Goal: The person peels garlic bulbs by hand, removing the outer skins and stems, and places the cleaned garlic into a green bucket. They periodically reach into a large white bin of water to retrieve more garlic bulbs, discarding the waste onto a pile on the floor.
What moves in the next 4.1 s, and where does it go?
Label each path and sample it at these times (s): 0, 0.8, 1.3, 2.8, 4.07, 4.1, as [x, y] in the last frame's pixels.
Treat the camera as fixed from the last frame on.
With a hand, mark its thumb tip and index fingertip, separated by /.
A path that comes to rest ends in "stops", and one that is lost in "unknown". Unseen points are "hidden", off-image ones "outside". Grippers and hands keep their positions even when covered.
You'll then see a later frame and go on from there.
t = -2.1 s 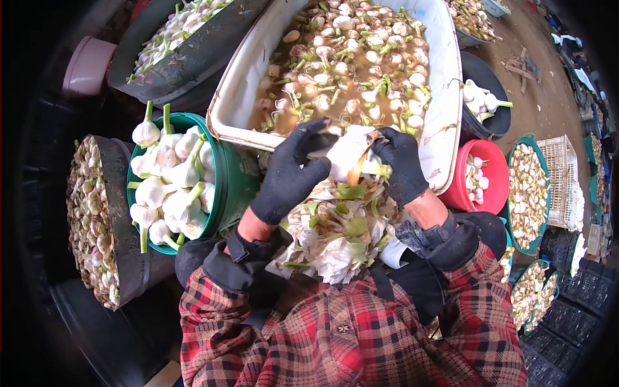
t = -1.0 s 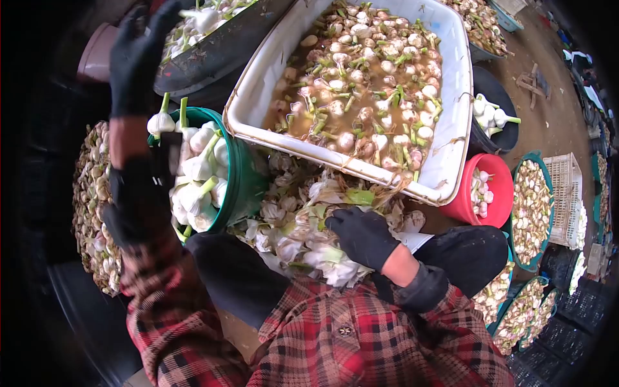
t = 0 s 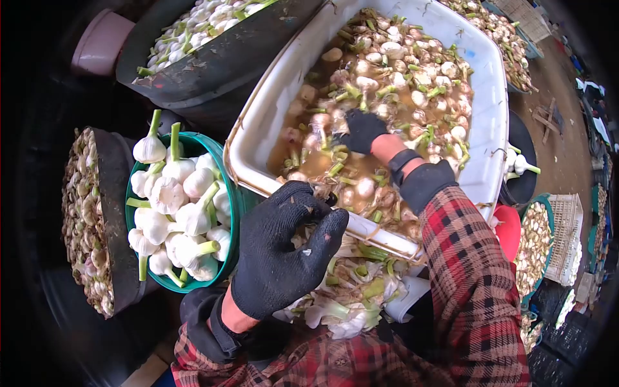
large garlic bulb with green stem: hidden hidden [382, 160] [364, 211] [380, 237] [382, 236]
left hand: [334, 214]/[327, 217] [365, 247]/[358, 238] [341, 196]/[368, 199] [368, 223]/[352, 190] [386, 249]/[377, 214] [386, 247]/[375, 210]
right hand: [339, 135]/[350, 116] [385, 105]/[384, 103] [430, 160]/[417, 148] [383, 222]/[390, 202] [410, 203]/[388, 209] [413, 201]/[390, 207]

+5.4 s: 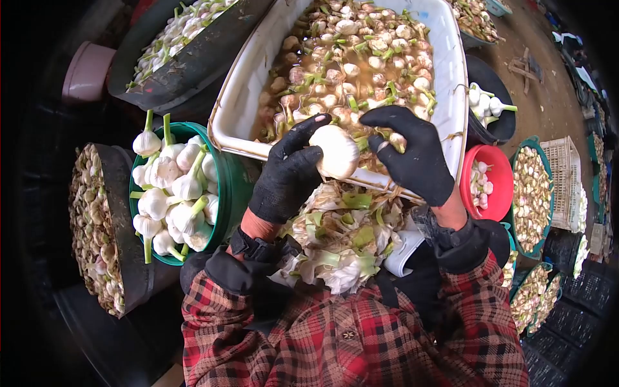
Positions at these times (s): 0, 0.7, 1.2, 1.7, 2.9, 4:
large garlic bulb with green stem: [335, 152] [335, 168] [336, 171] [337, 173] [342, 154] [336, 159]
left hand: [324, 156]/[322, 125] [348, 176]/[342, 133] [348, 179]/[341, 134] [344, 193]/[342, 134] [337, 172]/[333, 136] [345, 171]/[340, 156]
right hand: [379, 135]/[372, 120] [361, 168]/[355, 154] [361, 168]/[361, 161] [360, 168]/[361, 162] [362, 145]/[364, 141] [348, 185]/[351, 157]

